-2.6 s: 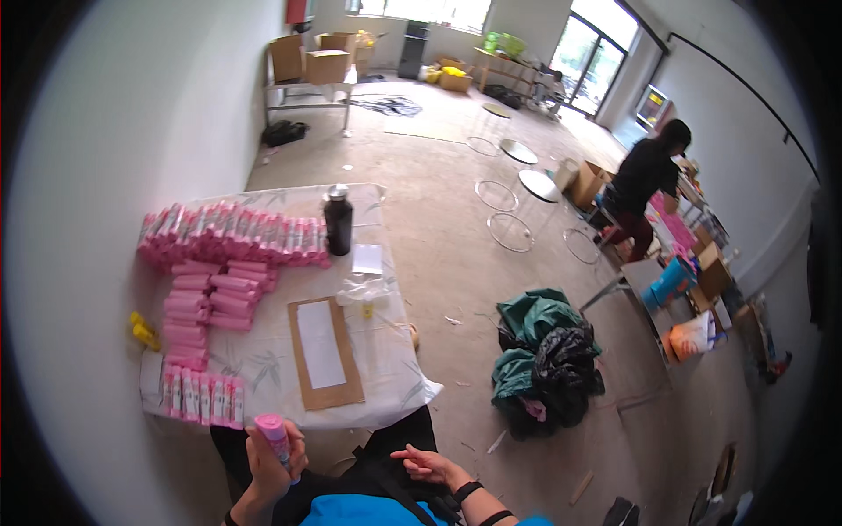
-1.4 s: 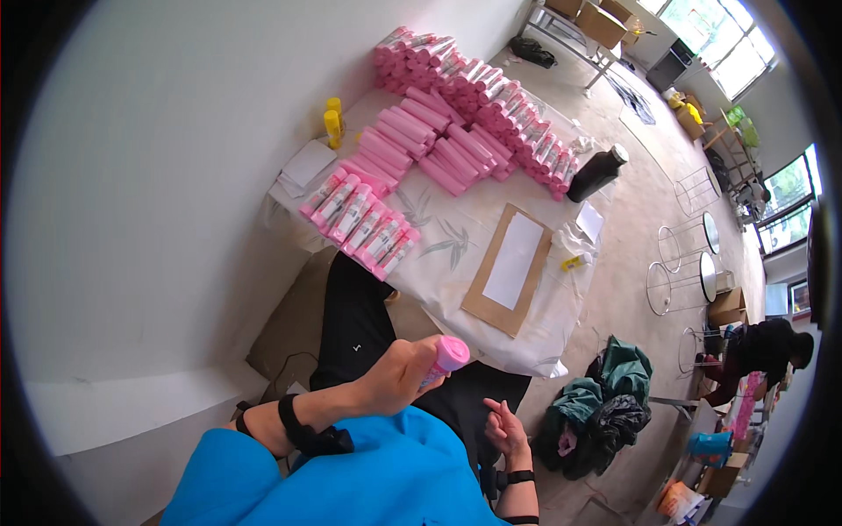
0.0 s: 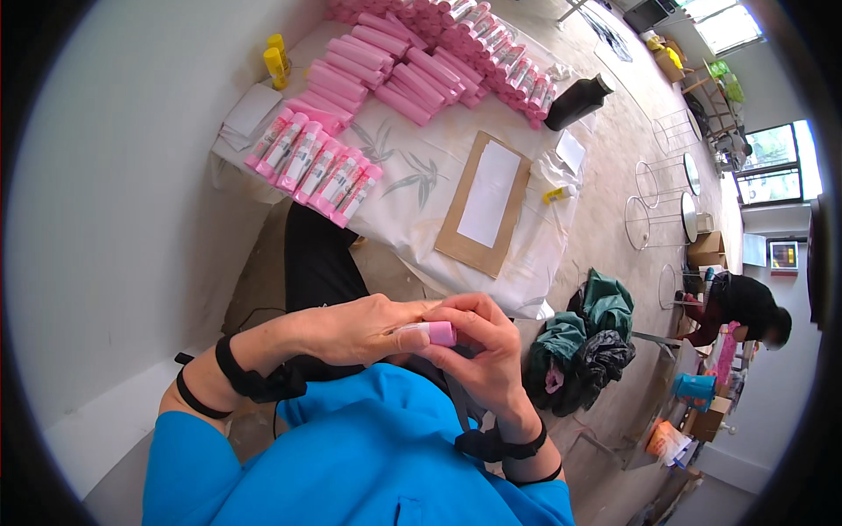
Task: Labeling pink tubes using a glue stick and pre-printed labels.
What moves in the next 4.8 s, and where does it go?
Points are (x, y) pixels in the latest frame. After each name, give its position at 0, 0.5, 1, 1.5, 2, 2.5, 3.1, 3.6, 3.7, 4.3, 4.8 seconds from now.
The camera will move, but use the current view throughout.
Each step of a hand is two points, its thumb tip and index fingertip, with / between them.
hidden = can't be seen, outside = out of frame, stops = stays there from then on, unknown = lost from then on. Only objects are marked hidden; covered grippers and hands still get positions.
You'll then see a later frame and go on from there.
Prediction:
pink roll with printed label: (418, 335) (417, 332) (419, 326) (418, 319) (405, 306) (400, 296) (325, 178) (327, 167) stops
pink plastic roll: (401, 107) (401, 107) (401, 107) (401, 107) (401, 107) (401, 107) (401, 107) (401, 107) (401, 107) (424, 138) (469, 251)
left hand: (442, 333)/(449, 313) (399, 388)/(428, 298) (416, 368)/(437, 312) (398, 325)/(421, 302) (395, 314)/(408, 298) (387, 308)/(408, 284) (327, 207)/(327, 171) (342, 205)/(346, 182) (357, 210)/(363, 188) (405, 184)/(403, 172) (452, 266)/(445, 252)
right hand: (421, 349)/(428, 316) (449, 349)/(454, 305) (427, 352)/(447, 297) (446, 321)/(440, 301) (434, 301)/(427, 296) (420, 296)/(419, 288) (415, 235)/(419, 208) (421, 138)/(436, 127) (415, 136)/(431, 125) (433, 181)/(452, 171) (474, 291)/(489, 272)

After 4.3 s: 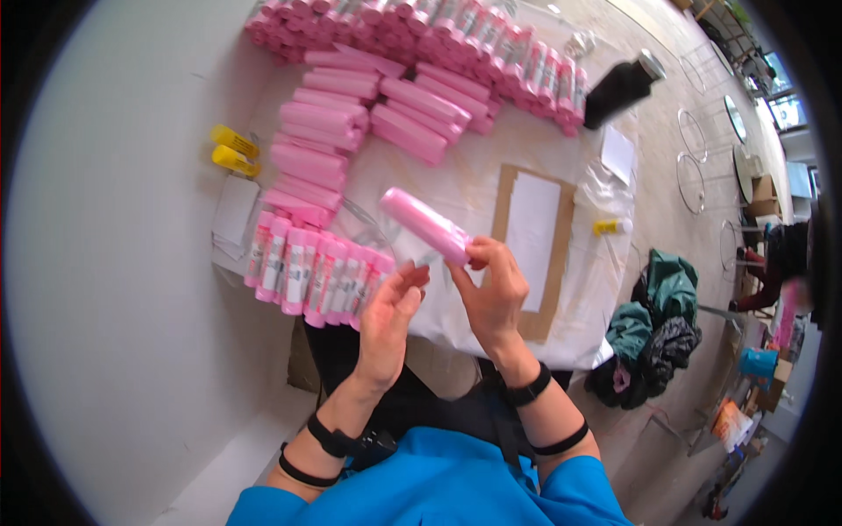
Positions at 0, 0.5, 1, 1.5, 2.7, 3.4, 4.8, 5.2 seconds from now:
pink plastic roll: (426, 226) (497, 388) (521, 410) (538, 407) (527, 292) (530, 286) stops
left hand: (416, 294)/(415, 263) (483, 388)/(477, 360) (513, 412)/(507, 388) (526, 397)/(521, 391) (514, 277)/(504, 274) (504, 293)/(520, 285) (513, 278)/(516, 277) (514, 278)/(518, 277)
right hand: (455, 262)/(474, 250) (508, 411)/(526, 382) (545, 412)/(534, 399) (539, 432)/(555, 390) (543, 291)/(544, 284) (556, 298)/(552, 293) (545, 304)/(537, 296) (566, 311)/(543, 324)

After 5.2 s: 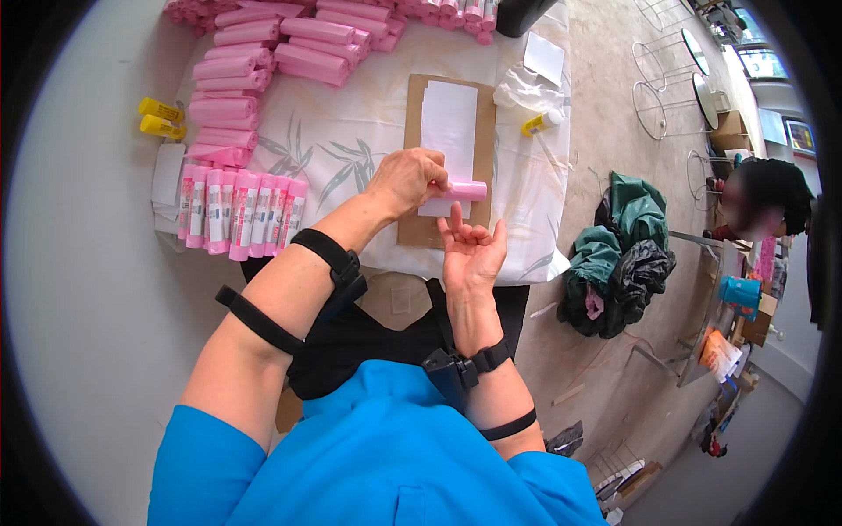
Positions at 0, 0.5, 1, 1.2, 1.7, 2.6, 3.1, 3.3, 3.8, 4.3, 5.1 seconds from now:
yellow glue stick with white end: (541, 124) (541, 124) (541, 124) (541, 124) (541, 124) (431, 139) (444, 146) (477, 140) (457, 130) (432, 120) (457, 142)
left hand: (438, 190)/(443, 188) (440, 191)/(441, 188) (437, 192)/(439, 191) (439, 194)/(441, 192) (435, 200)/(441, 196) stops
right hand: (504, 221)/(477, 235) (496, 224)/(469, 235) (494, 212)/(474, 212) (503, 207)/(477, 206) (522, 180)/(543, 169) (454, 168)/(442, 144) (465, 163)/(458, 144) (487, 158)/(480, 139) (470, 147)/(463, 127) (442, 138)/(434, 119) (474, 149)/(469, 132)

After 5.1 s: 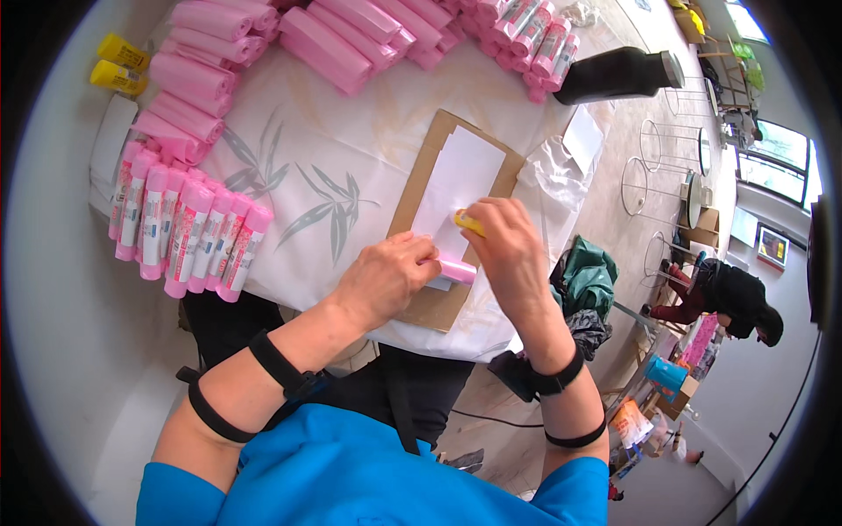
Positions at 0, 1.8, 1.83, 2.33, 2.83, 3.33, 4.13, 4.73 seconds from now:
yellow glue stick with white end: (470, 224) (440, 189) (453, 175) (506, 170) (488, 204) (516, 185) (446, 195) (492, 190)
right hand: (480, 228)/(485, 210) (455, 182)/(461, 165) (455, 181)/(460, 164) (498, 177)/(507, 161) (488, 207)/(494, 193) (510, 190)/(519, 176) (444, 199)/(450, 182) (487, 198)/(496, 181)

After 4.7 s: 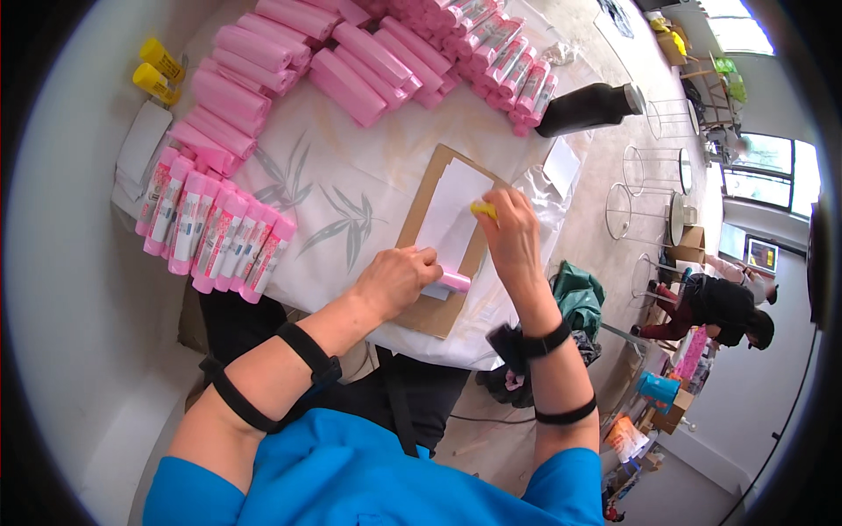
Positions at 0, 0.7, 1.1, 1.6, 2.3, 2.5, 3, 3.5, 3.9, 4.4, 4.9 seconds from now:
pink plastic roll: (439, 277) (442, 275) (441, 276) (441, 276) (435, 274) (441, 271) (426, 271) (428, 264) (431, 268) (428, 271) (439, 259)
yellow glue stick with white end: (484, 209) (471, 240) (471, 243) (484, 214) (486, 217) (500, 200) (490, 295) (541, 275) (521, 165) (499, 137) (514, 136)
left hand: (420, 274)/(431, 276) (421, 271)/(428, 273) (424, 271)/(430, 272) (424, 271)/(430, 273) (416, 273)/(424, 276) (425, 269)/(427, 270) (413, 271)/(412, 268) (420, 265)/(422, 261) (418, 273)/(424, 271) (418, 275)/(422, 274) (426, 253)/(426, 249)
right hand: (480, 217)/(487, 202) (459, 248)/(463, 235) (465, 250)/(471, 235) (478, 222)/(485, 207) (476, 224)/(485, 209) (494, 210)/(507, 195) (488, 303)/(469, 266) (513, 279)/(521, 252) (499, 171)/(515, 158) (488, 140)/(520, 126) (433, 320)/(439, 302)

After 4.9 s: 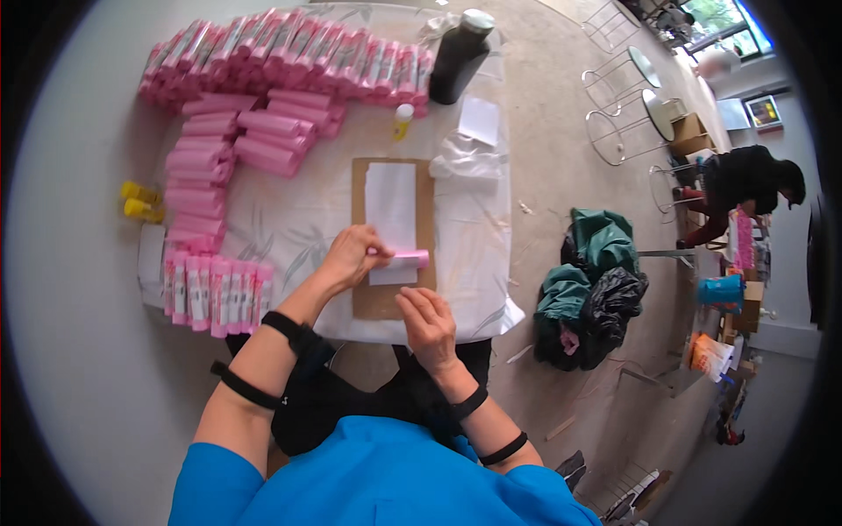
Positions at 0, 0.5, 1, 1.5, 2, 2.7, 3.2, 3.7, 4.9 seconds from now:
pink plastic roll: (397, 259) (391, 266) (379, 255) (372, 249) (466, 235) (446, 481) outside (381, 524) (398, 489)
white-backed paper label: (391, 216) (391, 216) (384, 210) (379, 208) (474, 238) (471, 442) outside (384, 510) (402, 483)
left hand: (384, 260)/(382, 256) (381, 267)/(381, 258) (381, 296)/(386, 286) (382, 298)/(385, 279) (385, 291)/(385, 281) (399, 519)/(418, 440) outside (351, 522)/(345, 514) (367, 492)/(393, 473)
right hand: (408, 311)/(402, 294) (392, 290)/(388, 268) (391, 270)/(389, 253) (380, 256)/(380, 247) (463, 256)/(486, 242) (440, 493)/(476, 486) outside outside (396, 484)/(393, 495)

